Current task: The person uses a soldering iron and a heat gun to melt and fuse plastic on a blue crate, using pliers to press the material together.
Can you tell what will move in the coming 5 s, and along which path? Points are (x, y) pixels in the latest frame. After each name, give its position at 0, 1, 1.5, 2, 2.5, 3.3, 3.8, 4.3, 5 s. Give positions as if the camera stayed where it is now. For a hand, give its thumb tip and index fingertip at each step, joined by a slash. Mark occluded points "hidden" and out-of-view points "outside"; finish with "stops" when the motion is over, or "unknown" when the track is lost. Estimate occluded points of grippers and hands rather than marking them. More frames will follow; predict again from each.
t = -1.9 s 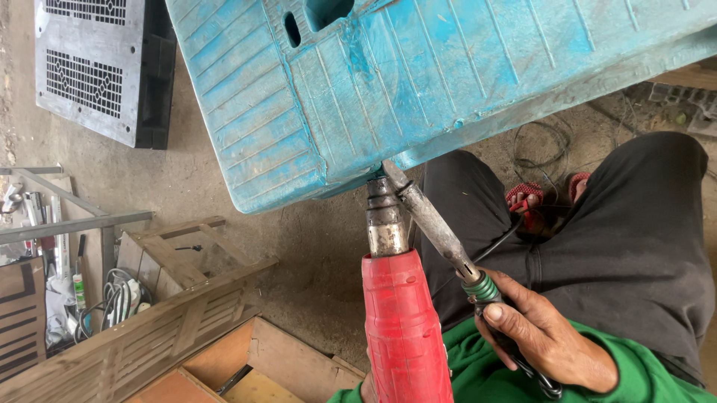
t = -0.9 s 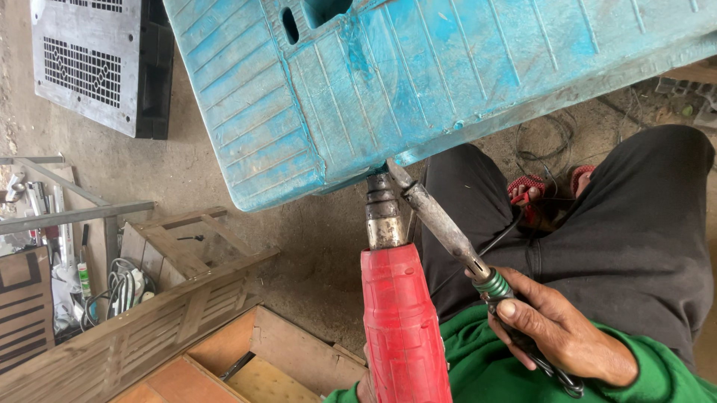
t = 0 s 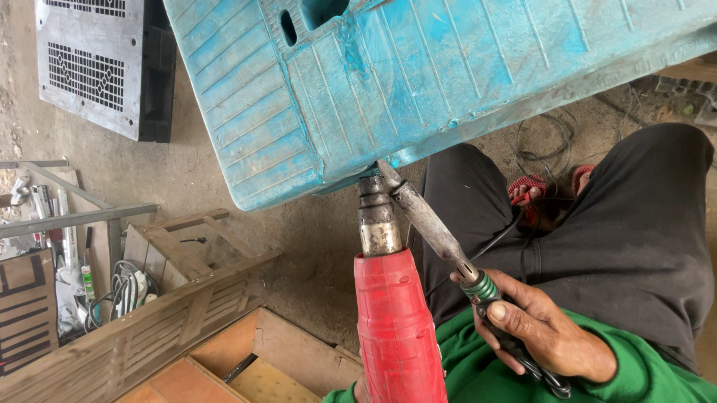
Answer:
soldering iron with green and black handle: (469, 275) (485, 266) (464, 284) (447, 278) (434, 284) (460, 285) (486, 271) (534, 259) outside
right hand: (499, 304)/(456, 279) (517, 294)/(470, 269) (483, 316)/(447, 290) (456, 315)/(438, 282) (440, 321)/(425, 288) (471, 321)/(451, 297) (500, 305)/(490, 295) (532, 306)/(521, 267) outside

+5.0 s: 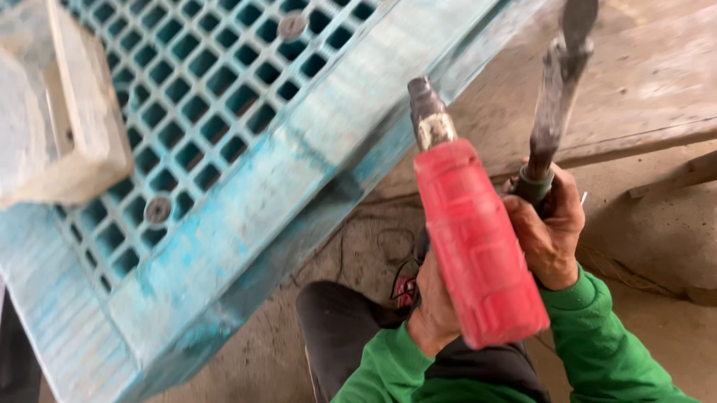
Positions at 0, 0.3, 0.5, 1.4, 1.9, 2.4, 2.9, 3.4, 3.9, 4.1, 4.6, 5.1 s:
red heat gun: (468, 218) (570, 109) (644, 52) (687, 27) hidden hidden hidden hidden hidden hidden hidden hidden
soldering iron with green and black handle: (540, 166) (692, 118) outside (700, 216) (625, 250) (453, 323) (298, 332) (271, 303) (253, 301) (248, 302) (220, 327) (202, 365)
left hand: (499, 275)/(471, 233) (538, 183)/(530, 130) (580, 119)/(581, 90) (653, 101)/(640, 44) (645, 77)/(636, 69) (412, 317)/(431, 313) (303, 355)/(331, 329) (266, 335)/(291, 335) (260, 327)/(281, 343) (259, 327)/(278, 343) (195, 355)/(220, 350) (225, 368)/(249, 356)
right hand: (510, 202)/(532, 170) (642, 151)/(679, 128) (692, 166)/outside (657, 247)/(680, 219) (609, 291)/(608, 232) (471, 371)/(464, 312) (327, 373)/(303, 329) (311, 326)/(291, 285) (288, 323)/(263, 286) (284, 325)/(255, 286) (267, 341)/(247, 298) outside

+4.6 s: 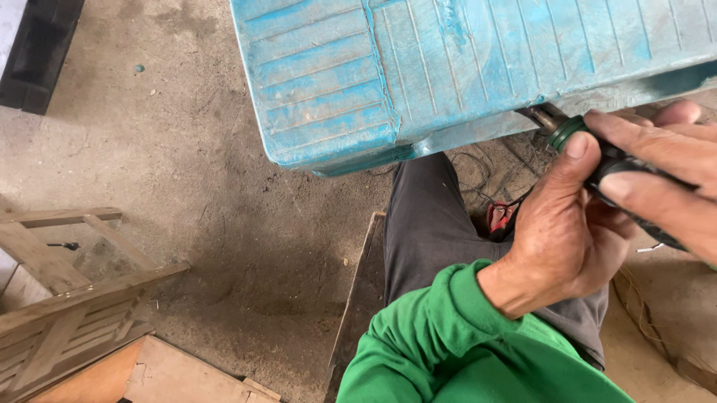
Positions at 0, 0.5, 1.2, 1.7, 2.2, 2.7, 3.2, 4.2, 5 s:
soldering iron with green and black handle: (569, 133) (554, 159) (574, 144) (578, 155) (565, 152) (558, 150) (535, 145) (560, 160) (544, 165)
left hand: (572, 140)/(626, 150) (534, 181)/(598, 181) (443, 159)/(438, 163) (364, 100)/(394, 66) (357, 74)/(382, 48) (367, 83)/(389, 64) (363, 109)/(381, 95) (547, 165)/(575, 154) (532, 171)/(566, 170)
right hand: (618, 178)/(602, 121) (559, 244)/(582, 176) (575, 202)/(612, 152) (591, 230)/(627, 172) (576, 226)/(609, 163) (568, 221)/(602, 151) (547, 217)/(572, 148) (587, 243)/(615, 183) (557, 239)/(589, 177)

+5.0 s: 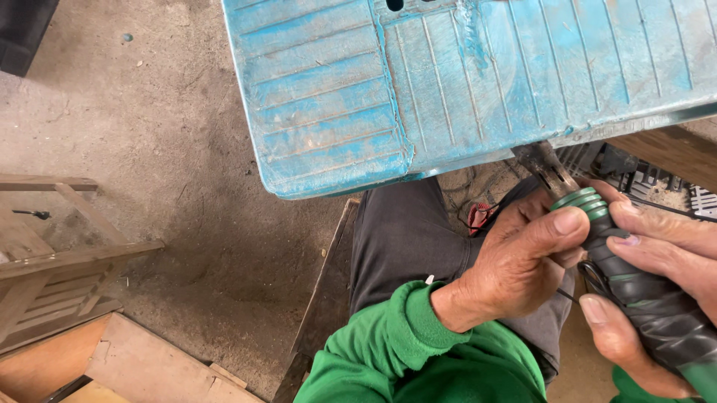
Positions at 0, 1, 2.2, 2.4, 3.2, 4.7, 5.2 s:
left hand: (570, 217)/(602, 215) (558, 220)/(595, 215) (576, 231)/(606, 228) (569, 223)/(596, 223) (569, 214)/(581, 192) (468, 156)/(479, 143) (473, 158)/(478, 144)
right hand: (586, 291)/(636, 233) (572, 296)/(625, 239) (581, 306)/(631, 251) (577, 310)/(621, 254) (606, 261)/(613, 205) (624, 252)/(613, 193) (624, 257)/(617, 200)

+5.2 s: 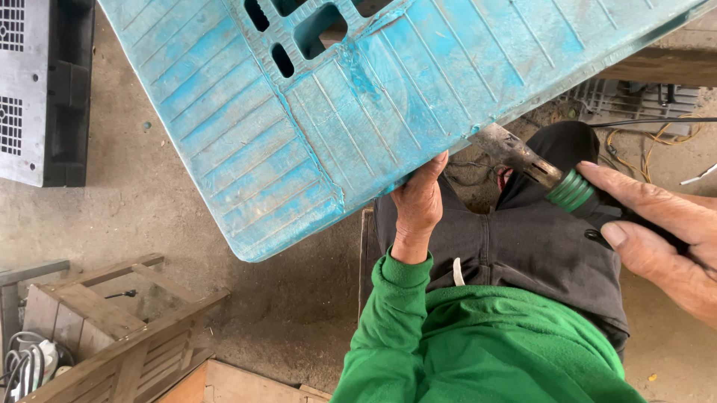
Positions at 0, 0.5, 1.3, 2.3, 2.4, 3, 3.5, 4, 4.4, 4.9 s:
soldering iron with green and black handle: (569, 190) (567, 192) (557, 196) (597, 193) (590, 194) (589, 192) (585, 195) (580, 196) (581, 200) (589, 193)
left hand: (445, 158)/(442, 147) (446, 159)/(442, 148) (436, 167)/(424, 154) (444, 170)/(452, 158) (446, 170)/(453, 159) (444, 175)/(452, 162) (444, 176)/(453, 162) (443, 169)/(449, 157) (449, 169)/(449, 157) (443, 169)/(450, 157)
right hand: (610, 228)/(590, 169) (611, 231)/(592, 168) (588, 232)/(579, 173) (637, 233)/(629, 178) (630, 231)/(620, 178) (633, 229)/(613, 171) (621, 234)/(610, 177) (616, 228)/(602, 178) (622, 232)/(606, 181) (630, 231)/(618, 175)

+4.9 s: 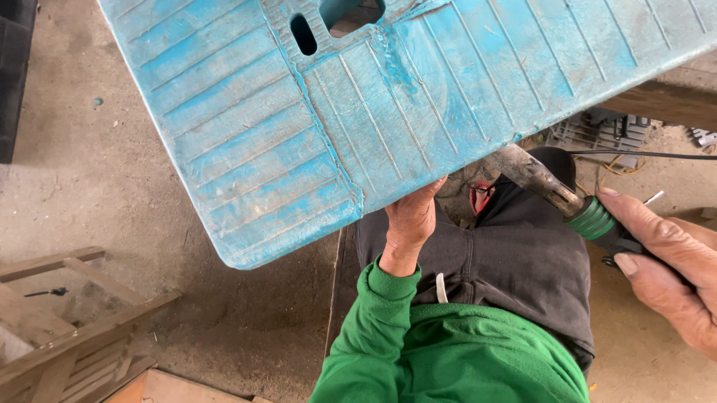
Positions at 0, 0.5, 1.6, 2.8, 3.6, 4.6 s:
soldering iron with green and black handle: (587, 216) (574, 219) (582, 229) (555, 232) (573, 235) (556, 239)
left hand: (437, 179)/(447, 168) (436, 180)/(447, 168) (433, 180)/(448, 166) (560, 260)/(582, 244) (589, 262)/(599, 245) (563, 286)/(603, 272)
right hand: (626, 257)/(617, 201) (607, 260)/(603, 204) (624, 271)/(612, 215) (577, 282)/(581, 215) (610, 275)/(598, 217) (631, 283)/(592, 261)

